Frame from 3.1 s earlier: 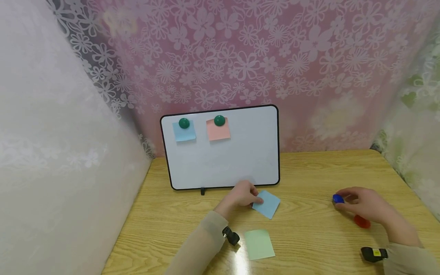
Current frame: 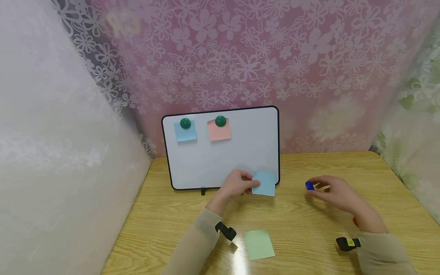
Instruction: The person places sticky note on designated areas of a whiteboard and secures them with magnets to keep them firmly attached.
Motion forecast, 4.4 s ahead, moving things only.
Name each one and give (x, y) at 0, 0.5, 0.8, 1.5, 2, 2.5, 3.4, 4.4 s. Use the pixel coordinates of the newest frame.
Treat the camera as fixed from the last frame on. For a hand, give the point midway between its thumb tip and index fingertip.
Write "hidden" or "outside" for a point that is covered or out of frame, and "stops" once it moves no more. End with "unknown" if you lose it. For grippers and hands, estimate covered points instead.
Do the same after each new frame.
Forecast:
light blue sticky note: (264, 184) (261, 178) (261, 174) (259, 168) (259, 164) (260, 159) (260, 150) (258, 140)
blue round magnet: (309, 186) (299, 185) (295, 182) (282, 170) (280, 160) (280, 155) (272, 143) (264, 133)
left hand: (263, 183) (260, 177) (259, 175) (257, 169) (258, 165) (258, 161) (258, 149) (257, 139)
right hand: (312, 186) (302, 185) (297, 182) (284, 170) (283, 161) (282, 156) (275, 144) (268, 133)

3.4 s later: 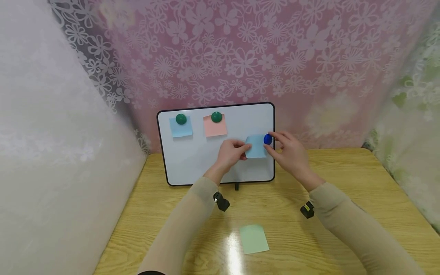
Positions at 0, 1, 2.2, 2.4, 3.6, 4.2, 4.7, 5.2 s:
light blue sticky note: (256, 147) (255, 137) (251, 126) stops
blue round magnet: (268, 140) (261, 129) (254, 117) (254, 116) (250, 115) stops
left hand: (254, 146) (254, 136) (251, 124) (251, 123) (249, 124) (248, 124) (247, 126) (246, 128)
right hand: (271, 140) (264, 130) (258, 117) (257, 116) (254, 116) (253, 115) (256, 115) (259, 117)

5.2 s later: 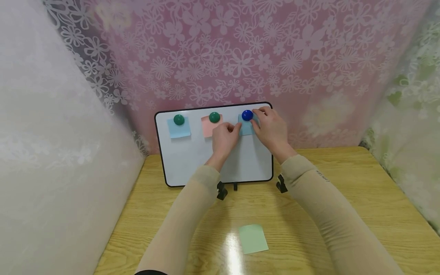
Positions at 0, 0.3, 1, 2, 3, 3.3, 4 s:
left hand: (244, 128) (245, 129) (246, 135) (256, 174) (264, 214) (265, 221) (261, 226)
right hand: (257, 116) (258, 117) (266, 123) (267, 150) (308, 177) (326, 185) (351, 208)

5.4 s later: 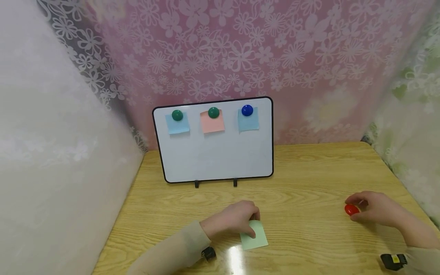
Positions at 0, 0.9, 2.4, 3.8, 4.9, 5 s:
red round magnet: (352, 209) (352, 209) (352, 210) (345, 206) (336, 205) (335, 204)
left hand: (261, 229) (260, 228) (257, 226) (257, 224) (254, 218) (254, 217)
right hand: (351, 209) (352, 209) (352, 210) (346, 207) (339, 205) (337, 204)

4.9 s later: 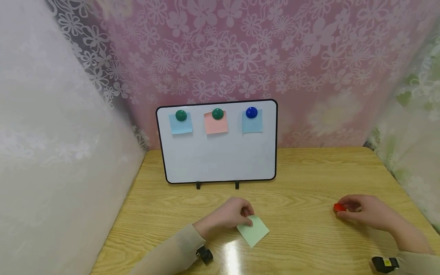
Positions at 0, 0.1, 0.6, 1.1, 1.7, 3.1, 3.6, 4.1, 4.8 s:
light green sticky note: (252, 231) (252, 230) (253, 222) (251, 215) (247, 205) (238, 192) (233, 188) (228, 183) (224, 174)
red round magnet: (340, 209) (338, 208) (332, 205) (322, 201) (307, 196) (281, 189) (272, 188) (263, 185) (245, 176)
left hand: (257, 220) (257, 219) (255, 211) (253, 205) (248, 195) (238, 185) (233, 182) (228, 177) (224, 168)
right hand: (341, 208) (340, 208) (332, 207) (321, 202) (309, 197) (285, 191) (275, 190) (266, 186) (248, 178)

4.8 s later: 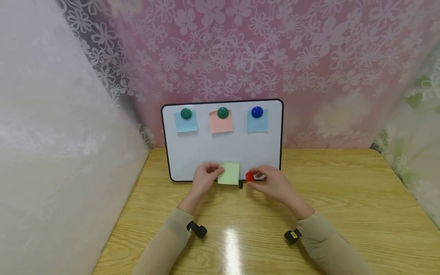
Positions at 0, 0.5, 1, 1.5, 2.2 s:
light green sticky note: (228, 173) (228, 169) (227, 166) stops
red round magnet: (250, 176) (240, 169) (234, 162) (230, 158) (226, 156)
left hand: (228, 168) (227, 164) (226, 160) stops
right hand: (253, 178) (243, 170) (237, 163) (233, 158) (230, 157)

